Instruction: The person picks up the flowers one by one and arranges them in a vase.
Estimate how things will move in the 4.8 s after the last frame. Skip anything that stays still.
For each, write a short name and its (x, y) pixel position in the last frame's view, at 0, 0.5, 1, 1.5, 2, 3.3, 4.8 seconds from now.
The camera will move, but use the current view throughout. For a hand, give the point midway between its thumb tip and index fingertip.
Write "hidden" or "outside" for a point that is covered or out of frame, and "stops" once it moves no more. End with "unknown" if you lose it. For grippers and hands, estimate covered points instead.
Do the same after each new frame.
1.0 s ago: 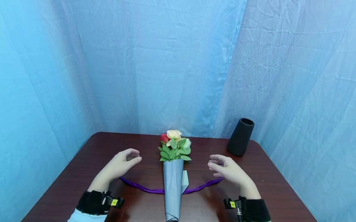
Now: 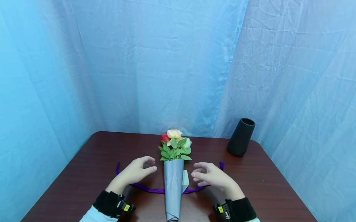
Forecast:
left hand: (158, 164) (160, 166) (166, 167) (167, 167) (167, 168) (168, 166) (165, 163)
right hand: (194, 168) (189, 172) (185, 177) (182, 179) stops

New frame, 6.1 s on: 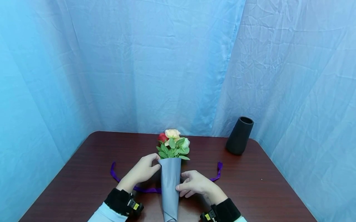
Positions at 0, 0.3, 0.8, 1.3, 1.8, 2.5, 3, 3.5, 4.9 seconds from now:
grey-blue and mint wrapping paper: (170, 186) (169, 185) (165, 185) (163, 186) (162, 186) (162, 187) (164, 186) (165, 187) (171, 195)
left hand: (162, 164) (164, 162) (160, 161) (152, 163) (141, 168) (136, 168) (142, 164) (150, 164) (169, 172)
right hand: (179, 181) (179, 181) (179, 181) (179, 182) (179, 181) (181, 179) (192, 162) (194, 156) (176, 168)

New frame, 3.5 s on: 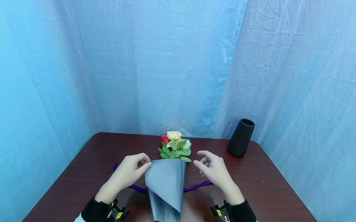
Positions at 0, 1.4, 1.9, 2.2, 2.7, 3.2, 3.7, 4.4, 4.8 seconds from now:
grey-blue and mint wrapping paper: (167, 187) (173, 195) (173, 196) (174, 196) (173, 194) (174, 194) (174, 192) (183, 193) (184, 194)
left hand: (152, 164) (171, 172) (175, 174) (174, 173) (168, 167) (166, 169) (168, 174) (178, 183) (184, 189)
right hand: (196, 157) (177, 169) (178, 171) (179, 170) (186, 166) (195, 164) (202, 162) (217, 171) (218, 179)

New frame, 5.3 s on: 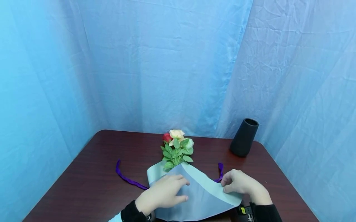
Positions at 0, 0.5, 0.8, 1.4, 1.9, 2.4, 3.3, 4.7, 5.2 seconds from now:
grey-blue and mint wrapping paper: (189, 194) (191, 195) (187, 195) (187, 195) (187, 195) (187, 195) (187, 195) (182, 196) (181, 197)
left hand: (190, 192) (191, 198) (190, 195) (182, 175) (171, 164) (163, 159) (154, 162) (151, 175) (150, 176)
right hand: (224, 188) (227, 192) (230, 187) (226, 161) (219, 155) (208, 158) (194, 165) (178, 180) (176, 182)

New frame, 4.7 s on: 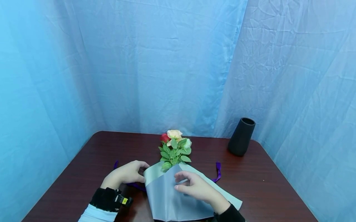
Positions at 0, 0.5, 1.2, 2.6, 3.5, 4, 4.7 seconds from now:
left hand: (149, 175) (148, 177) (154, 177) (155, 172) (158, 170) (154, 173) (141, 183)
right hand: (176, 180) (174, 182) (173, 183) (174, 182) (176, 179) (175, 178) (165, 186)

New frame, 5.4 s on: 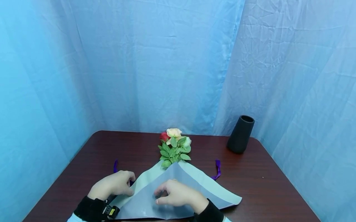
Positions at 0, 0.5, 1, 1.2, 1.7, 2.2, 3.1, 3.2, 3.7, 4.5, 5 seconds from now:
left hand: (135, 188) (134, 187) (135, 181) (137, 176) (147, 160) (153, 162) (155, 173) (155, 174) (154, 178) (154, 184) (150, 186)
right hand: (156, 199) (155, 202) (157, 194) (161, 183) (183, 158) (195, 157) (200, 170) (201, 173) (202, 182) (201, 184) (202, 188)

